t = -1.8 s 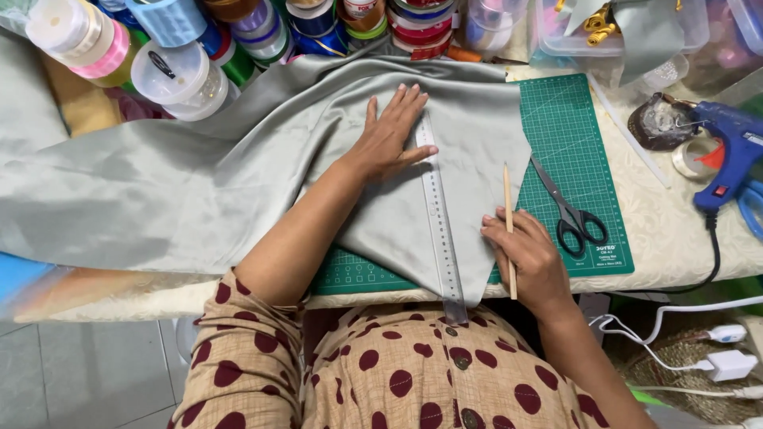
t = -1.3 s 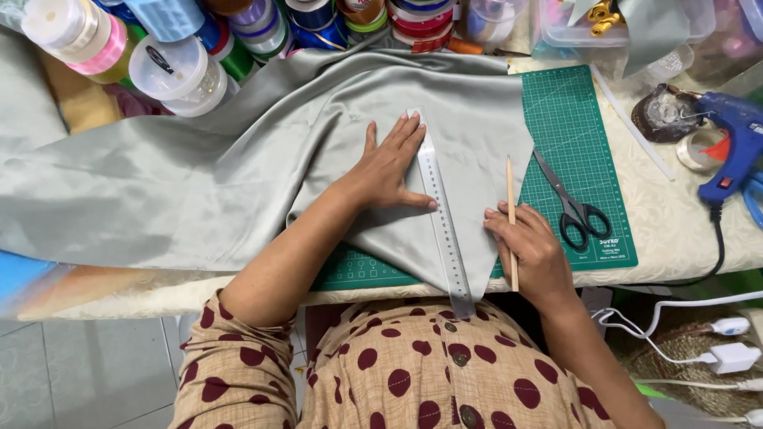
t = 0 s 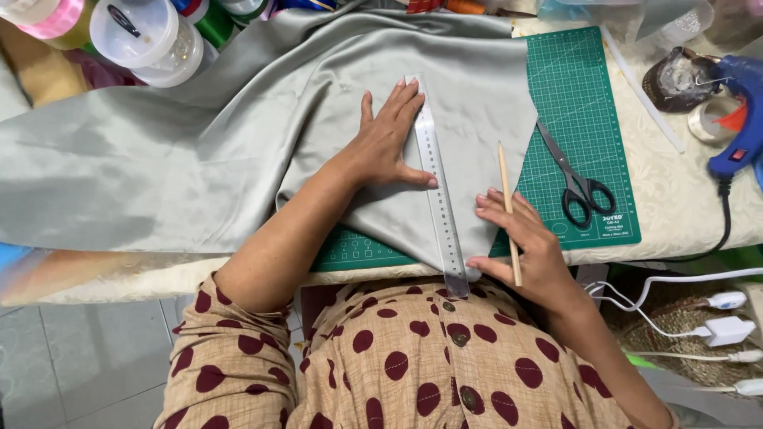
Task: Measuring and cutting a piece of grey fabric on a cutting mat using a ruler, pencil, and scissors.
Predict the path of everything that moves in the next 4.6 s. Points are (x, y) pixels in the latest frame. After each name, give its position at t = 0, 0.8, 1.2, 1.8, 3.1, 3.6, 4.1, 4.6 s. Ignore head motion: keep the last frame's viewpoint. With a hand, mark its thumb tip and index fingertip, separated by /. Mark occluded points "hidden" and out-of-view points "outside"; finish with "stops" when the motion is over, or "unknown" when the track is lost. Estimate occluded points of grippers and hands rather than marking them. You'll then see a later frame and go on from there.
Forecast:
wooden pencil: (509, 213) (526, 210) (526, 211) (536, 204) (474, 85) (464, 99) (492, 227) (486, 187)
left hand: (435, 186)/(422, 94) (440, 188)/(421, 98) (439, 188)/(421, 98) (441, 187)/(420, 100) (437, 196)/(419, 100) (438, 197)/(420, 98) (437, 197)/(419, 100) (432, 194)/(424, 149)
right hand: (466, 266)/(476, 212) (480, 242)/(493, 207) (480, 241)/(493, 207) (516, 215)/(501, 199) (463, 71)/(456, 72) (450, 85)/(445, 91) (471, 218)/(462, 215) (463, 178)/(459, 190)

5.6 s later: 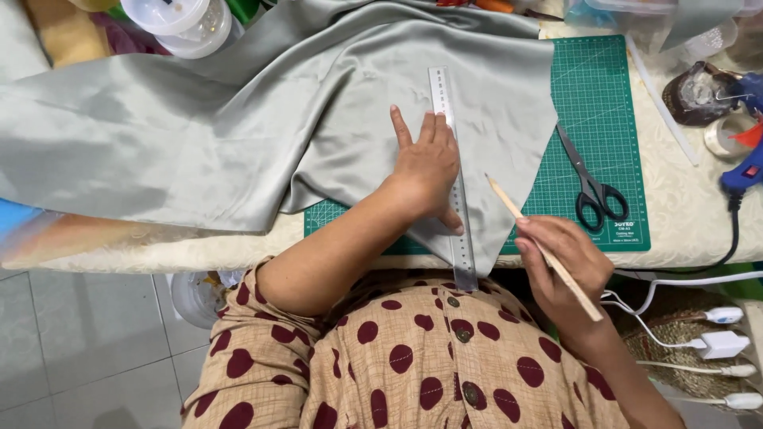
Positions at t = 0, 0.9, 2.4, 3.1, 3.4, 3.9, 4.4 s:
clear plastic ruler: (454, 181) (433, 156) (596, 103) (616, 131) stops
wooden pencil: (544, 248) (499, 238) (617, 98) (603, 86) stops
black-handled scissors: (587, 181) (587, 181) (587, 181) (586, 204) (588, 231) (563, 259) (549, 265)
left hand: (461, 236)/(446, 136) (438, 254)/(436, 225) (391, 239)/(402, 230) (445, 229)/(435, 225) (442, 258)/(438, 249) (435, 276)/(416, 255) (416, 280)/(470, 244)
right hand: (517, 239)/(519, 230) (471, 253)/(471, 233) (665, 133)/(625, 68) (599, 241)/(603, 228) (583, 269)/(607, 260) (552, 293)/(553, 279) (550, 290)/(532, 298)

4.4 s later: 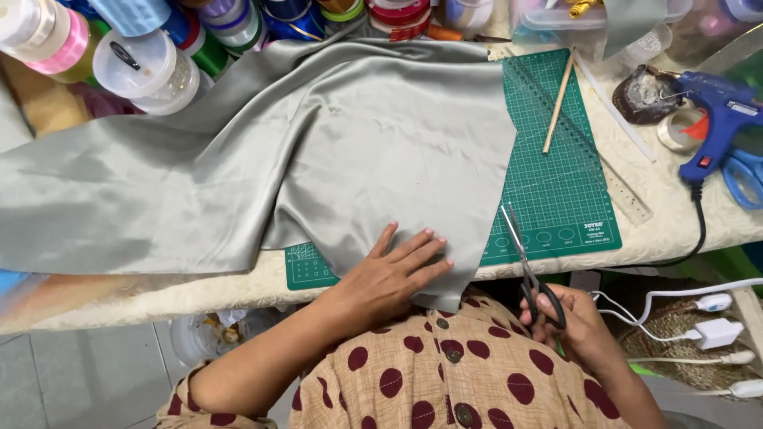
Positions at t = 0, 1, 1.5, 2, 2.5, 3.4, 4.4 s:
black-handled scissors: (528, 274) (506, 260) (506, 264) (502, 268) stops
left hand: (405, 300)/(451, 261) (485, 240)/(471, 233) (477, 233)/(481, 232) (478, 233)/(483, 228) (479, 236)/(484, 229) (478, 231)/(478, 229) (479, 235)/(477, 233)
right hand: (536, 297)/(522, 306) (511, 281)/(501, 295) (510, 285)/(504, 299) (505, 289)/(496, 306) (505, 293)/(497, 307) (503, 298)/(502, 310) (503, 288)/(497, 303)

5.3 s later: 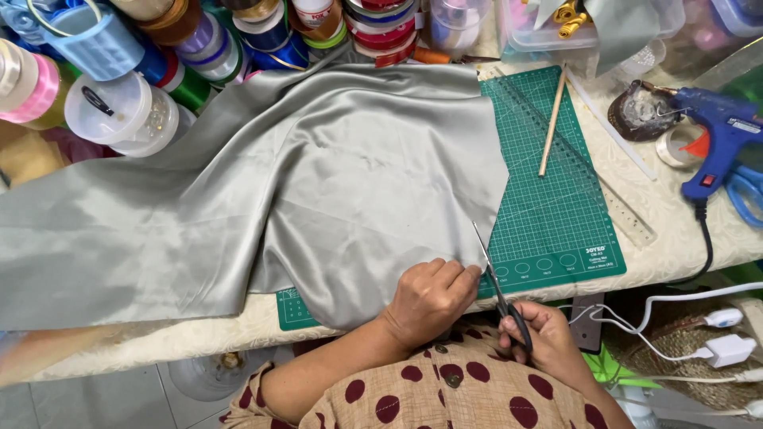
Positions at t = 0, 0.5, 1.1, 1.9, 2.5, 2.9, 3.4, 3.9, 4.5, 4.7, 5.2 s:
black-handled scissors: (500, 296) (495, 286) (494, 285) (492, 282) (491, 284) (488, 284) (487, 274) (481, 266) stops
left hand: (475, 268)/(473, 270) (478, 278)/(474, 283) (476, 279)/(472, 284) (480, 297)/(476, 292) (478, 295)/(475, 294) (472, 292)/(472, 292) (466, 315)/(467, 310) stops
right hand: (502, 318)/(501, 331) (503, 311)/(495, 325) (499, 312)/(493, 325) (498, 307)/(491, 321) (491, 308)/(498, 324) (497, 311)/(486, 326) (498, 295)/(485, 315) (484, 289)/(483, 308) (480, 291)/(483, 312) stops

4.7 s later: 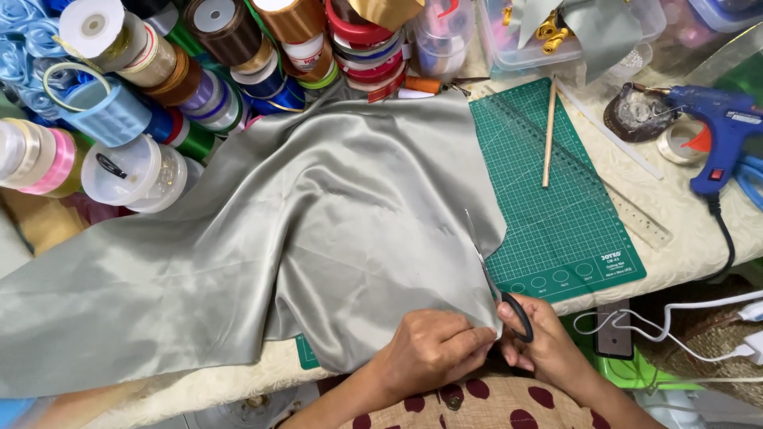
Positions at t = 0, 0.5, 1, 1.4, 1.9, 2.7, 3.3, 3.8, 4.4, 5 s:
black-handled scissors: (491, 284) (491, 285) (490, 285) (489, 276) (489, 273) (485, 274) (478, 271) (479, 284) stops
left hand: (487, 334)/(489, 335) (489, 336)/(489, 334) (488, 336)/(488, 335) (491, 341)/(488, 341) (490, 346)/(488, 342) (461, 329)/(452, 288) (378, 305)/(327, 256) (473, 382)/(453, 315) (449, 345)/(448, 335) (449, 346)/(452, 336)
right hand: (495, 307)/(500, 329) (492, 307)/(496, 330) (490, 308)/(500, 329) (491, 302)/(500, 324) (489, 294)/(496, 316) (486, 295)/(485, 310) (481, 288)/(497, 312) (485, 298)/(485, 324) stops

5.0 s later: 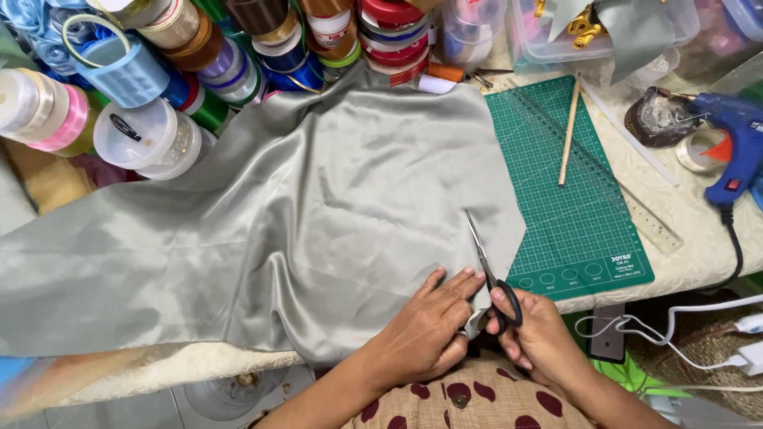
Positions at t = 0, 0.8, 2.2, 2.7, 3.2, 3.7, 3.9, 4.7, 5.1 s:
black-handled scissors: (489, 274) (485, 254) (486, 250) (488, 252) (482, 231) stops
left hand: (457, 334)/(460, 324) (450, 332)/(462, 318) (435, 242)/(411, 140) (434, 247)/(411, 141) (439, 246)/(413, 146) stops
right hand: (491, 289)/(489, 314) (492, 269)/(483, 290) (488, 269)/(500, 295) (491, 268)/(507, 293) (487, 242)/(484, 273) (482, 234)/(481, 264) (483, 235)/(481, 265) (480, 240)/(482, 266) (483, 245)/(485, 269)

